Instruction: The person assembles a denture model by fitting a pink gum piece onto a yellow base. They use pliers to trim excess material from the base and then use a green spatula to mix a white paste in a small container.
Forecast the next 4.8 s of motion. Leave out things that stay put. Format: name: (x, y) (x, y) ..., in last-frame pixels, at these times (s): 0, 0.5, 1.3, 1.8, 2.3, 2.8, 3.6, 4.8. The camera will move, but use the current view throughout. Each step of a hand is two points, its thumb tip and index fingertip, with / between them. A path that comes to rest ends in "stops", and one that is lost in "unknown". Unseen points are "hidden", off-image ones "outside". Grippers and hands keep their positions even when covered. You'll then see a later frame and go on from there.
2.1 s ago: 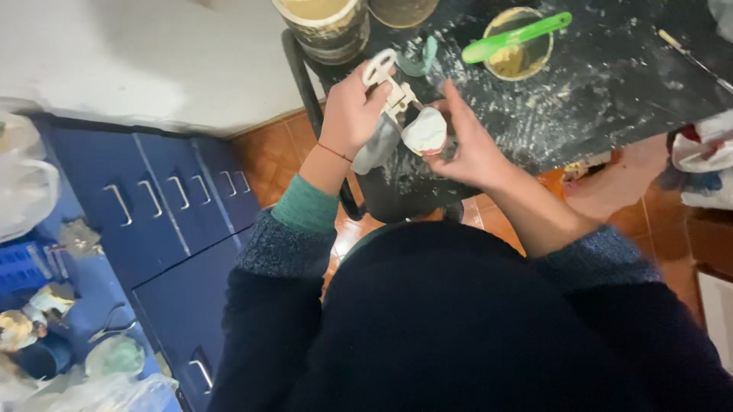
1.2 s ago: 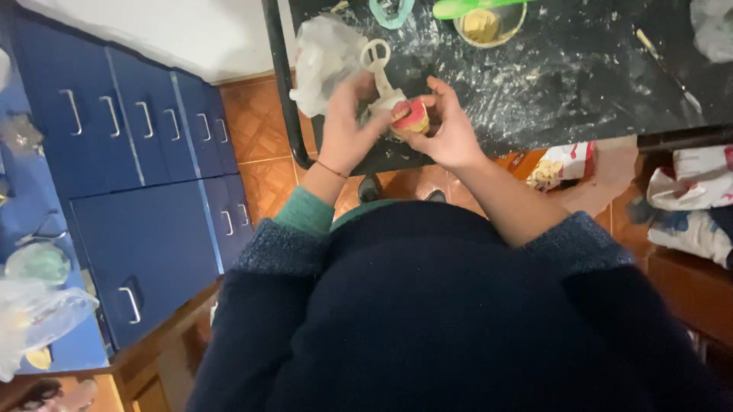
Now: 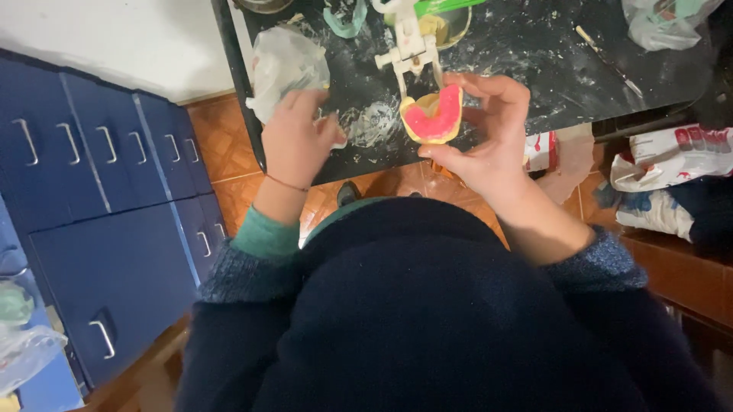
white plastic dental articulator: (412, 51) (395, 83) (397, 89) (398, 89) (415, 83) (439, 58) (444, 62) (414, 71)
yellow lower dental cast: (433, 121) (428, 140) (434, 142) (435, 140) (437, 135) (440, 131) (454, 132) (435, 132)
upper denture on white plaster cast: (334, 133) (331, 131) (323, 128) (323, 128) (323, 128) (323, 128) hidden (365, 99)
pink U-shaped wax gum piece: (434, 118) (419, 128) (424, 132) (425, 130) (430, 122) (430, 116) (381, 119) hidden
left hand: (336, 120)/(326, 104) (401, 158)/(408, 131) (409, 160)/(414, 133) (412, 160)/(417, 133) (411, 151)/(419, 124) (422, 142)/(423, 116) (378, 143)/(370, 119) (347, 89)/(374, 51)
right hand: (420, 155)/(479, 87) (412, 164)/(454, 97) (418, 163)/(453, 107) (421, 161)/(457, 110) (418, 156)/(470, 107) (416, 144)/(461, 114) (443, 170)/(507, 120) (431, 163)/(489, 117)

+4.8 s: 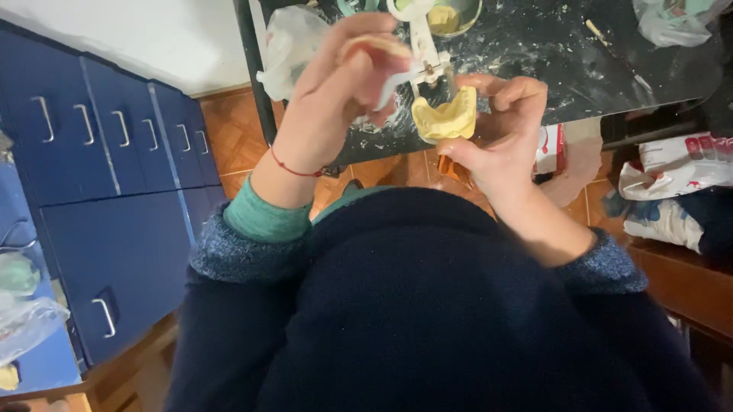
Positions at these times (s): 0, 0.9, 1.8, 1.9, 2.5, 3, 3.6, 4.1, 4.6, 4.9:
white plastic dental articulator: (427, 55) (475, 30) (441, 31) (434, 31) (425, 32) (419, 37) (396, 37) (457, 50) (477, 50) (401, 51)
yellow lower dental cast: (446, 117) (485, 119) (479, 117) (480, 120) (483, 118) (485, 116) (483, 122) (472, 122) (471, 133) (413, 131)
upper denture on white plaster cast: (379, 69) (463, 96) (473, 86) (473, 89) (485, 80) (489, 80) (491, 88) (387, 53) (338, 127) (357, 136)
left hand: (362, 62)/(390, 26) (455, 128)/(484, 69) (488, 163)/(501, 53) (480, 149)/(502, 59) (464, 94)/(487, 57) (460, 101)/(494, 56) (450, 99)/(489, 67) (347, 46)/(362, 19) (327, 110)/(326, 115) (318, 124)/(303, 118)
right hand: (441, 147)/(499, 103) (454, 144)/(530, 107) (479, 134)/(536, 77) (484, 137)/(535, 79) (497, 134)/(539, 76) (504, 128)/(532, 78) (523, 128)/(513, 76) (467, 155)/(530, 92) (453, 176)/(538, 118) (407, 170)/(463, 104)

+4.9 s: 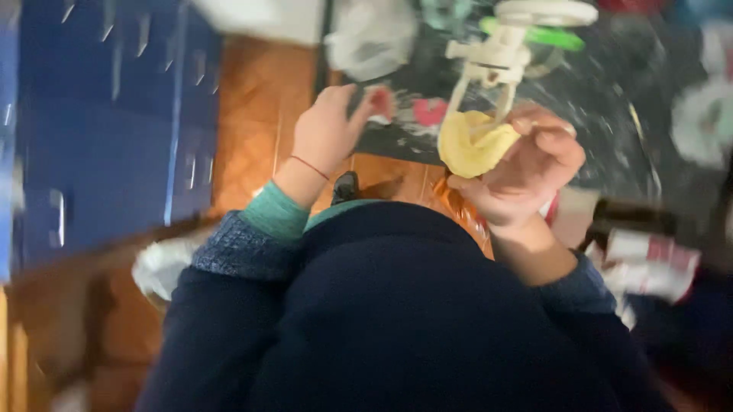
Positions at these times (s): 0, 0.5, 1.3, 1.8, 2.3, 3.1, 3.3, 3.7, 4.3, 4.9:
white plastic dental articulator: (498, 59) (160, 317) outside outside outside (36, 397) (98, 336) (335, 353) outside outside
yellow lower dental cast: (475, 144) (205, 337) outside outside outside outside (125, 368) (320, 384) outside outside
metal cutting pliers: hidden hidden hidden hidden (116, 263) (128, 239) (136, 357) outside outside outside
left hand: (367, 100)/(353, 88) (200, 370)/(183, 310) outside outside outside outside/(62, 400) (131, 385)/(106, 345) (323, 404)/(323, 358) outside outside
right hand: (451, 180)/(541, 137) (232, 346)/(200, 328) (184, 402)/(165, 395) outside (144, 243)/(139, 238) (174, 226)/(172, 222) (216, 303)/(204, 305) (360, 399)/(351, 380) outside outside

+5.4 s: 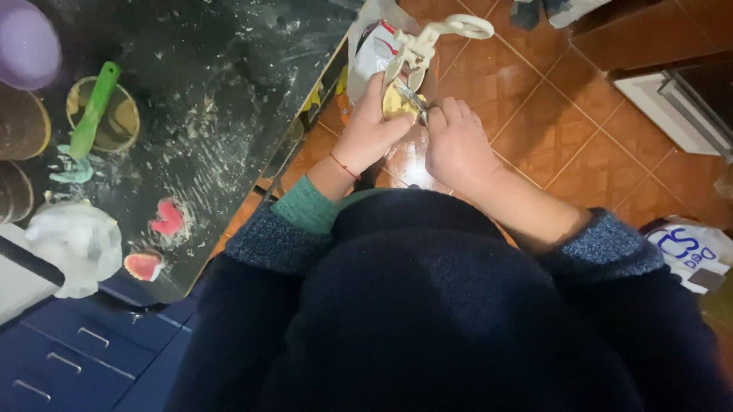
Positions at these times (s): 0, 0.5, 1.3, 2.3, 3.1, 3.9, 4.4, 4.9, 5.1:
white plastic dental articulator: (417, 50) (411, 39) (392, 24) (386, 20) (194, 113) (54, 301) (44, 304) (14, 300) (11, 309)
yellow lower dental cast: (400, 101) (397, 92) (388, 82) (386, 79) (224, 164) (97, 325) (79, 341) (57, 337) (26, 322)
metal cutting pliers: (415, 102) (439, 98) (429, 107) (428, 88) (326, 69) (140, 166) stops
left hand: (409, 114)/(400, 77) (403, 110)/(399, 72) (396, 98)/(389, 61) (387, 92)/(383, 53) (239, 166)/(219, 132) (108, 331)/(87, 298) (111, 344)/(71, 305) (73, 336)/(53, 296) (28, 340)/(39, 295)
right hand: (436, 139)/(431, 119) (455, 147)/(431, 128) (439, 148)/(422, 114) (457, 113)/(461, 95) (346, 85)/(327, 61) (167, 212)/(135, 195) (131, 326)/(92, 311) (105, 332)/(54, 305) (86, 317)/(55, 272)

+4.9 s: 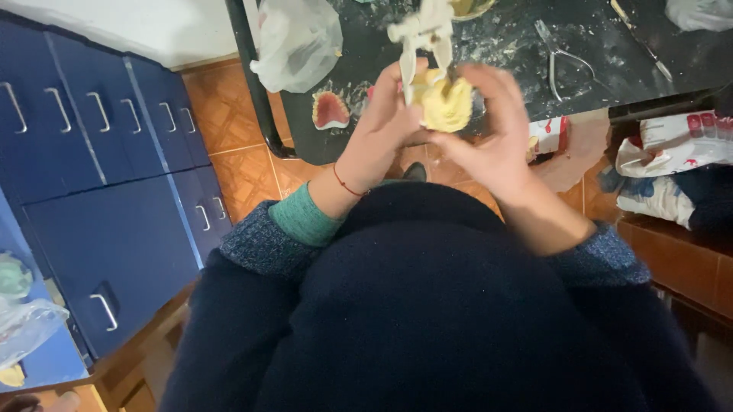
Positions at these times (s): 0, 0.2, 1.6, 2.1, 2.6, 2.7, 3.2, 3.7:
white plastic dental articulator: (424, 32) (413, 36) (378, 26) (368, 3) (424, 35) (423, 34) (418, 38) outside
yellow lower dental cast: (443, 103) (510, 75) (478, 44) (448, 31) stops
left hand: (422, 112)/(422, 61) (401, 76)/(418, 49) (361, 18)/(356, 6) outside (421, 44)/(410, 39) (419, 47)/(407, 43) (416, 50)/(410, 42) outside
right hand: (430, 136)/(461, 76) (487, 115)/(507, 56) (495, 38)/(504, 1) unknown

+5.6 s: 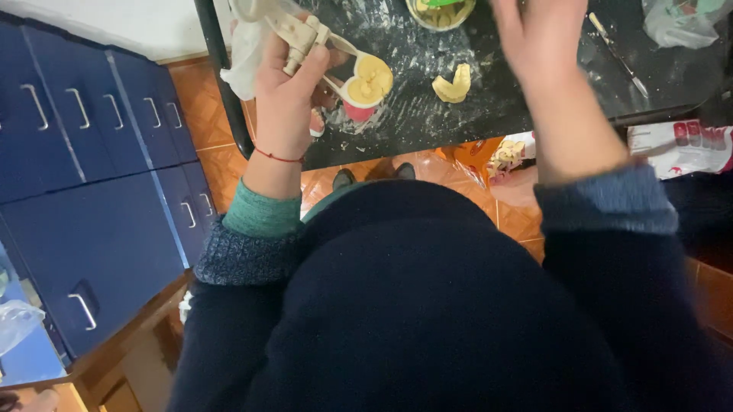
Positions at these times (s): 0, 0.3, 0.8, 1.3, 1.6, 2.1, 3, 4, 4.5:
white plastic dental articulator: (309, 41) (354, 37) (424, 56) (435, 66) (435, 63) (428, 57) (442, 28) (440, 37) (436, 50)
yellow lower dental cast: (452, 86) (466, 96) (459, 123) (461, 128) (457, 126) (453, 120) (469, 103) stops
left hand: (320, 50)/(309, 18) (360, 50)/(354, 22) (432, 79)/(428, 33) (445, 92)/(442, 46) (442, 91)/(439, 45) (434, 81)/(433, 46) (439, 17)/(460, 24) (439, 19)/(454, 45) (441, 17)/(443, 67)
right hand: (492, 14)/(496, 23) (458, 118)/(475, 73) (441, 158)/(471, 94) (443, 157)/(470, 95) (439, 156)/(465, 95) (436, 149)/(464, 87) (444, 142)/(471, 76) (457, 151)/(471, 104) (455, 141)/(479, 103)

